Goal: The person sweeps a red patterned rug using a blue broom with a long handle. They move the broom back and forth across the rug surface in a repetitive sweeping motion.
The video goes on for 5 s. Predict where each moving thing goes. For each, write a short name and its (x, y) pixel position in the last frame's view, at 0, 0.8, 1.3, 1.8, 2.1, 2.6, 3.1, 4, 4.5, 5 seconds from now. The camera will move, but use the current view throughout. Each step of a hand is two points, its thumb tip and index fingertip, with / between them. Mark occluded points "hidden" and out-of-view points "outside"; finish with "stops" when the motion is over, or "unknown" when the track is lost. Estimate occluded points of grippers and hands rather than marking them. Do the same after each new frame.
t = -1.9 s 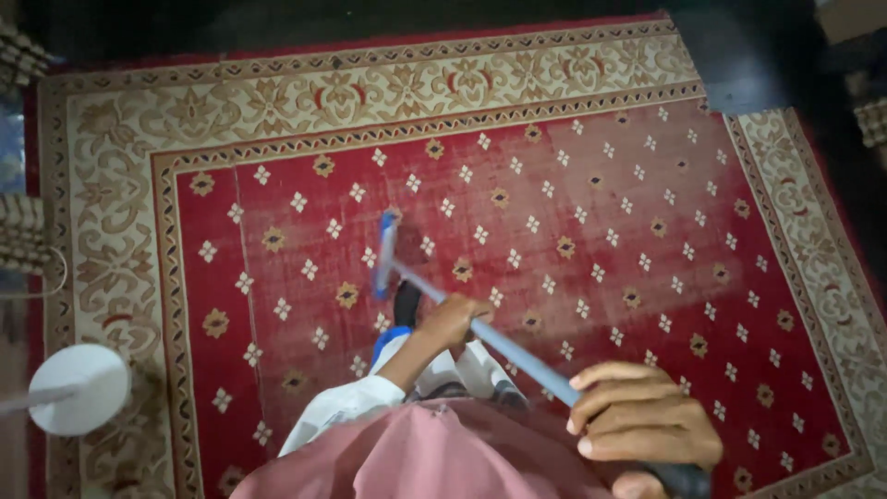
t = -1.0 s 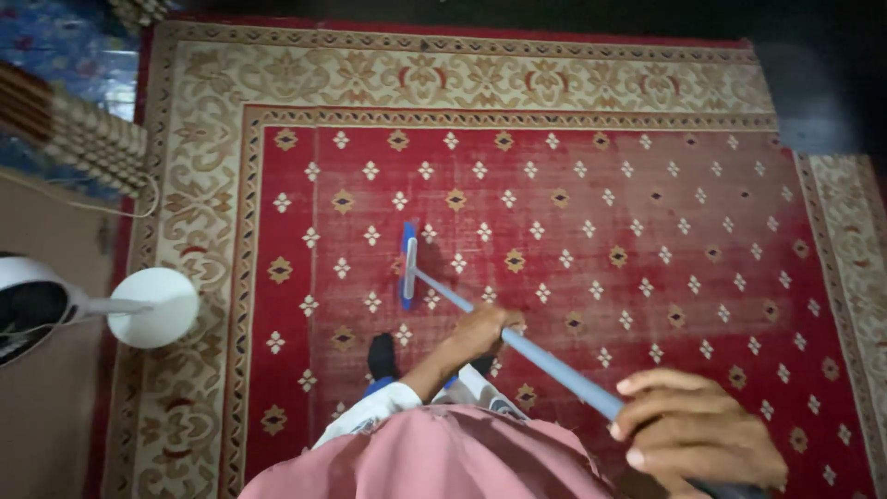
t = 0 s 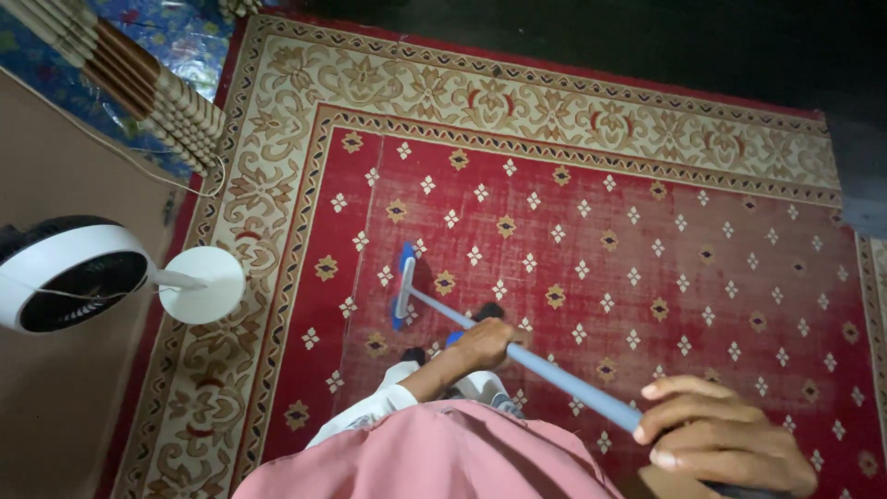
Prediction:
blue long-handled broom: (521, 356) (597, 232) (526, 213) (571, 177) (603, 166) (474, 231) (603, 270) (494, 398) (482, 411) (654, 424)
left hand: (511, 355)/(515, 355) (557, 259)/(571, 256) (492, 242)/(495, 242) (541, 215)/(547, 215) (577, 201)/(579, 202) (444, 259)/(450, 257) (568, 285)/(582, 285) (472, 388)/(491, 386) (454, 397)/(467, 398) (597, 407)/(608, 413)
right hand: (672, 475)/(669, 470) (806, 224)/(774, 216) (687, 182)/(666, 177) (733, 142)/(714, 141) (742, 162)/(734, 157) (595, 190)/(584, 187) (809, 311)/(794, 294) (642, 488)/(627, 471) outside/(613, 490) outside

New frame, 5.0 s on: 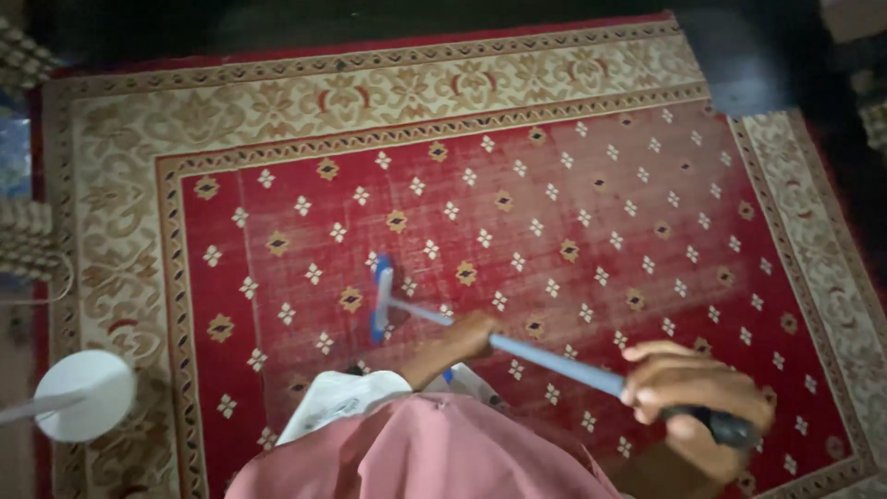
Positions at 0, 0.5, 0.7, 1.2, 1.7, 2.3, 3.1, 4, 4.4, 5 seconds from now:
blue long-handled broom: (503, 344) (472, 319) (442, 308) (561, 199) (452, 181) (569, 196) (540, 320) (409, 451) (459, 448) (389, 372)
left hand: (485, 342)/(497, 345) (462, 329)/(459, 330) (423, 323)/(426, 321) (547, 225)/(546, 230) (433, 213)/(437, 212) (548, 224)/(543, 228) (508, 323)/(531, 317) (414, 436)/(411, 413) (454, 409)/(463, 409) (388, 373)/(386, 349)
right hand: (670, 426)/(647, 401) (611, 355)/(596, 337) (559, 316)/(550, 303) (668, 240)/(660, 216) (551, 158)/(544, 154) (689, 232)/(670, 216) (719, 374)/(696, 360) (520, 498)/(506, 492) outside (490, 374)/(471, 371)

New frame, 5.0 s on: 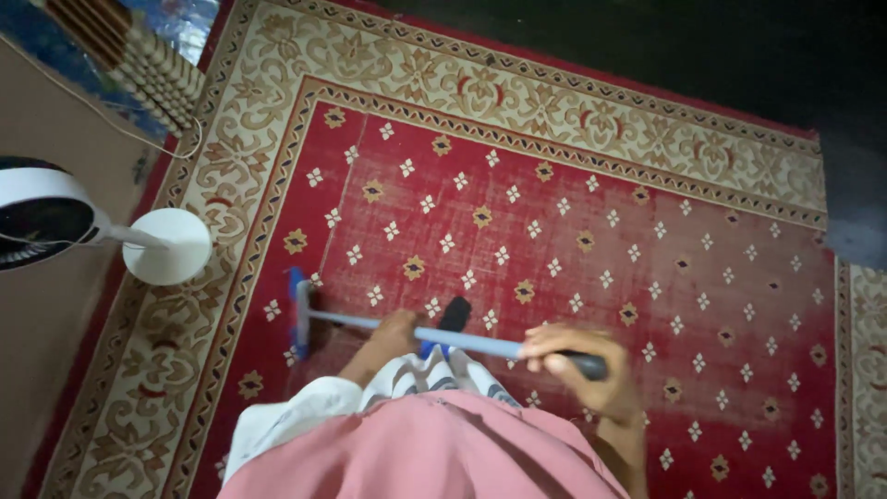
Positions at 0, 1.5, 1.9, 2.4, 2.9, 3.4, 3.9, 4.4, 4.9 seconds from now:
blue long-handled broom: (430, 335) (486, 143) (396, 133) (522, 152) (418, 215) (523, 269) (390, 346) (403, 430) (381, 422)
left hand: (417, 344)/(424, 322) (479, 190)/(481, 190) (381, 170)/(392, 166) (511, 193)/(516, 194) (403, 246)/(407, 246) (509, 282)/(517, 286) (388, 359)/(398, 351) (414, 412)/(423, 415) (377, 408)/(411, 400)
right hand: (544, 365)/(528, 354) (592, 85)/(576, 86) (475, 93)/(464, 87) (604, 133)/(592, 135) (514, 195)/(502, 196) (657, 325)/(638, 318) (490, 371)/(476, 358) outside outside

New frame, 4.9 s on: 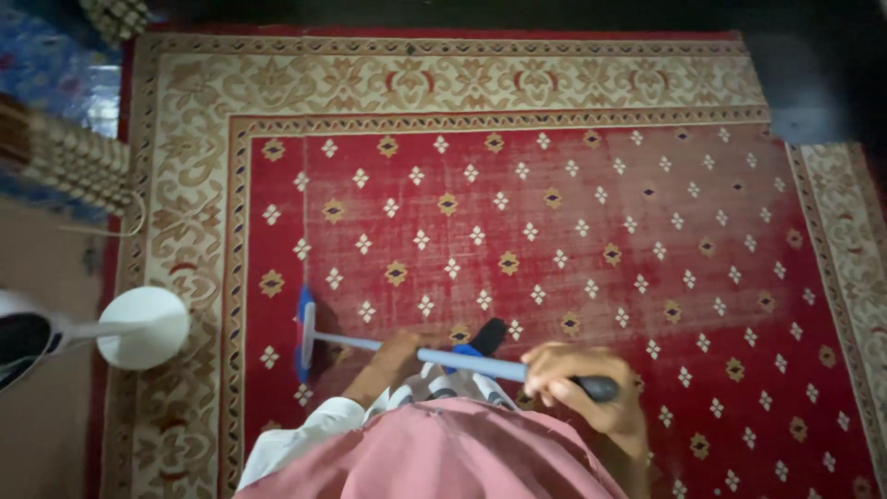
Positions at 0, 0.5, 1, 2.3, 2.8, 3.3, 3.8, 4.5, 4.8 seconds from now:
blue long-handled broom: (432, 356) (615, 311) (538, 289) (543, 149) (629, 194) (583, 301) (641, 382) outside outside
left hand: (418, 360)/(448, 343) (584, 317)/(592, 319) (502, 302)/(509, 304) (500, 200)/(512, 190) (584, 221)/(587, 226) (534, 307)/(542, 309) (585, 358)/(596, 360) (498, 454)/(510, 457) (530, 446)/(540, 454)
right hand: (550, 389)/(536, 393) (829, 429)/(790, 407) (692, 310)/(683, 298) (685, 106)/(675, 98) (836, 209)/(810, 199) (778, 323)/(761, 311) outside outside outside

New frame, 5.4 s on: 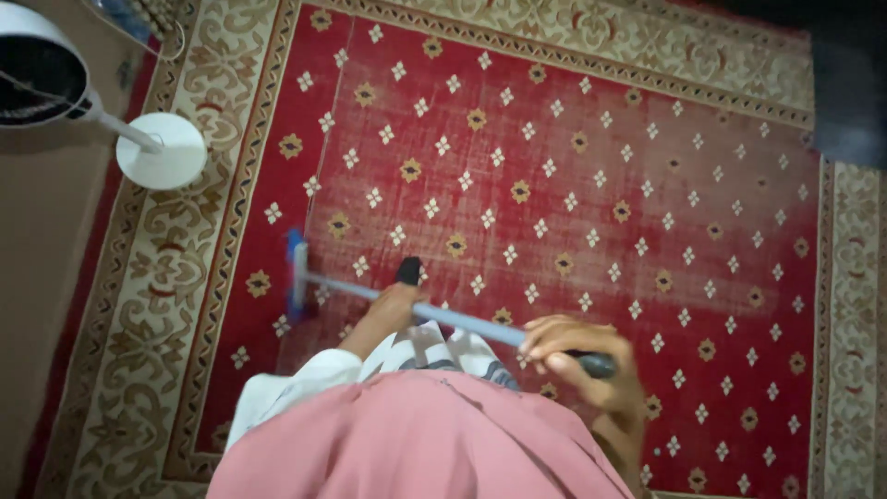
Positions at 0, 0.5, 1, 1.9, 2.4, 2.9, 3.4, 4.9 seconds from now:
blue long-handled broom: (428, 312) (492, 296) (367, 279) (379, 171) (530, 80) (442, 71) outside (423, 40)
left hand: (416, 313)/(420, 312) (488, 284)/(489, 287) (362, 294)/(379, 287) (370, 212)/(385, 209) (512, 133)/(514, 135) (423, 130)/(427, 125) (498, 45)/(508, 45) (408, 106)/(410, 103)
right hand: (549, 365)/(531, 357) outside/(606, 486) (457, 297)/(444, 292) (470, 122)/(456, 127) (698, 1)/(669, 28) outside outside outside

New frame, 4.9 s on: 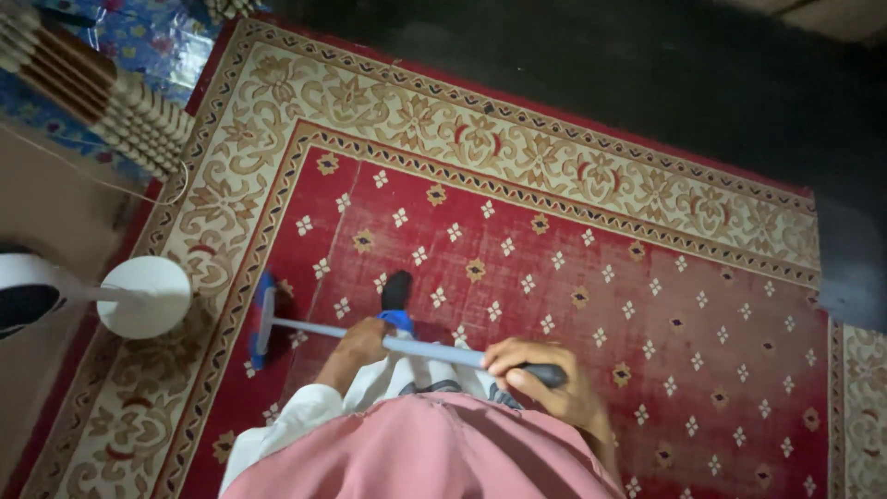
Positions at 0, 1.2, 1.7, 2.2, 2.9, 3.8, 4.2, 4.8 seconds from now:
blue long-handled broom: (398, 345) (301, 489) outside outside (471, 460) (570, 341) (498, 308) (571, 397)
left hand: (387, 350)/(390, 341) (330, 466)/(333, 449) (369, 492)/(371, 497) (390, 477)/(404, 472) (452, 435)/(455, 436) (545, 340)/(541, 343) (482, 319)/(485, 315) (532, 379)/(541, 383)
right hand: (511, 379)/(496, 376) outside outside outside outside (740, 498)/(706, 469) (608, 368)/(600, 357) outside

